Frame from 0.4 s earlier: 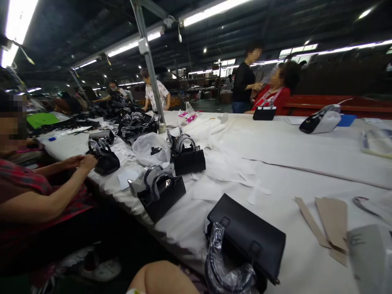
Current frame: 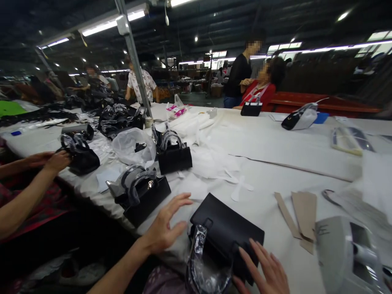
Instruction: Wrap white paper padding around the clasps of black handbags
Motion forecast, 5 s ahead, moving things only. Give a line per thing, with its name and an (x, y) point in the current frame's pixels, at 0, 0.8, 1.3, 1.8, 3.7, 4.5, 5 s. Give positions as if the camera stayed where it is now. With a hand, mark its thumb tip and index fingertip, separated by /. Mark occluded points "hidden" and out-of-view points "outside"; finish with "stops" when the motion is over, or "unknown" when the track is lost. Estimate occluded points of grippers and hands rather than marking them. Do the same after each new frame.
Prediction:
black handbag with gold clasp: (225, 238) (235, 212) (237, 234) (230, 217) (227, 241) (236, 258) (232, 260)
white paper padding sheet: (194, 189) (194, 189) (194, 189) (194, 189) (181, 182) (245, 226) (235, 227)
left hand: (186, 226)/(190, 208) (216, 198)/(216, 187) (211, 223)/(206, 211) (212, 187)/(213, 186) (195, 178)/(197, 179) (223, 215)/(237, 209) (228, 226)/(236, 222)
right hand: (243, 272)/(242, 249) (256, 194)/(251, 195) (251, 204)/(244, 207) (241, 207)/(240, 197) (228, 237)/(222, 218) (251, 228)/(263, 208) (251, 236)/(239, 228)

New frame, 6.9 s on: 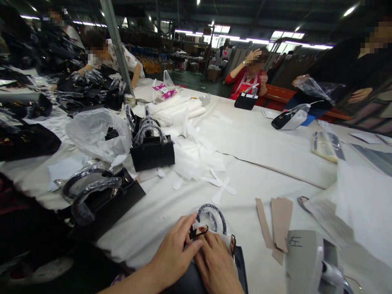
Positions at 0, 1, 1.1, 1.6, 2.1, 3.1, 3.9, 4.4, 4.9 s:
black handbag with gold clasp: (207, 265) (205, 265) (204, 266) (213, 276) (209, 272) (206, 275) (206, 276) (207, 276) (204, 271)
white paper padding sheet: (211, 243) (214, 243) (212, 253) (224, 256) (216, 249) (215, 253) (213, 260) stops
left hand: (195, 243)/(200, 224) (204, 237)/(212, 240) (206, 238)/(213, 239) (220, 255)/(226, 252) (228, 292)/(236, 258) outside/(235, 267) (211, 249)/(217, 249) (212, 252)/(216, 257) (213, 252)/(211, 252)
right hand: (199, 248)/(194, 232) (208, 254)/(198, 241) (224, 259)/(218, 245) (236, 252)/(243, 233) (252, 250)/(244, 249) (253, 252)/(243, 252) (228, 255)/(224, 241) (230, 260)/(224, 238) (227, 256)/(222, 240)

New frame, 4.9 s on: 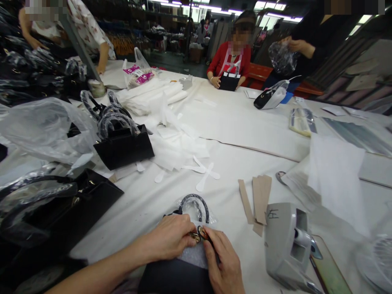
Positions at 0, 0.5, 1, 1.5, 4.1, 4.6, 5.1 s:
black handbag with gold clasp: (184, 261) (184, 263) (187, 266) (188, 267) hidden hidden (183, 250)
white paper padding sheet: (192, 249) (188, 248) (190, 252) (192, 242) hidden hidden (188, 233)
left hand: (194, 240)/(192, 241) (191, 235)/(191, 241) (197, 244)/(193, 244) (197, 219)/(193, 223) unknown
right hand: (207, 242)/(202, 228) (208, 242)/(203, 228) (210, 245)/(205, 231) (217, 246)/(207, 236) unknown

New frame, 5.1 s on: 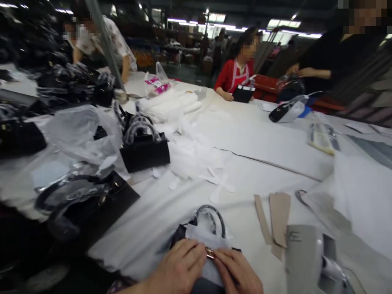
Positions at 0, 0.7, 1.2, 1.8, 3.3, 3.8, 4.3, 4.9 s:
black handbag with gold clasp: (202, 265) (206, 275) (207, 271) (206, 264) (208, 230) (198, 237) (187, 245) (207, 278)
white paper padding sheet: (207, 248) (208, 250) (203, 246) (206, 243) hidden hidden hidden (225, 263)
left hand: (203, 267)/(211, 253) (193, 267)/(209, 255) (197, 272)/(207, 260) (198, 268)/(208, 260) (194, 229)/(191, 226) unknown

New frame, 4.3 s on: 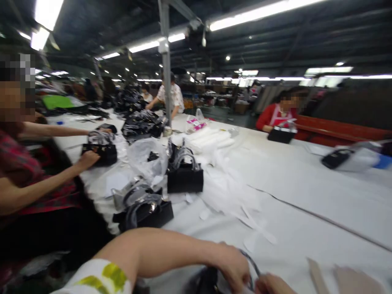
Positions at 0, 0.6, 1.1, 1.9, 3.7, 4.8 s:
black handbag with gold clasp: (217, 283) outside outside outside outside outside
left hand: (229, 290)/(231, 282) outside outside outside outside outside

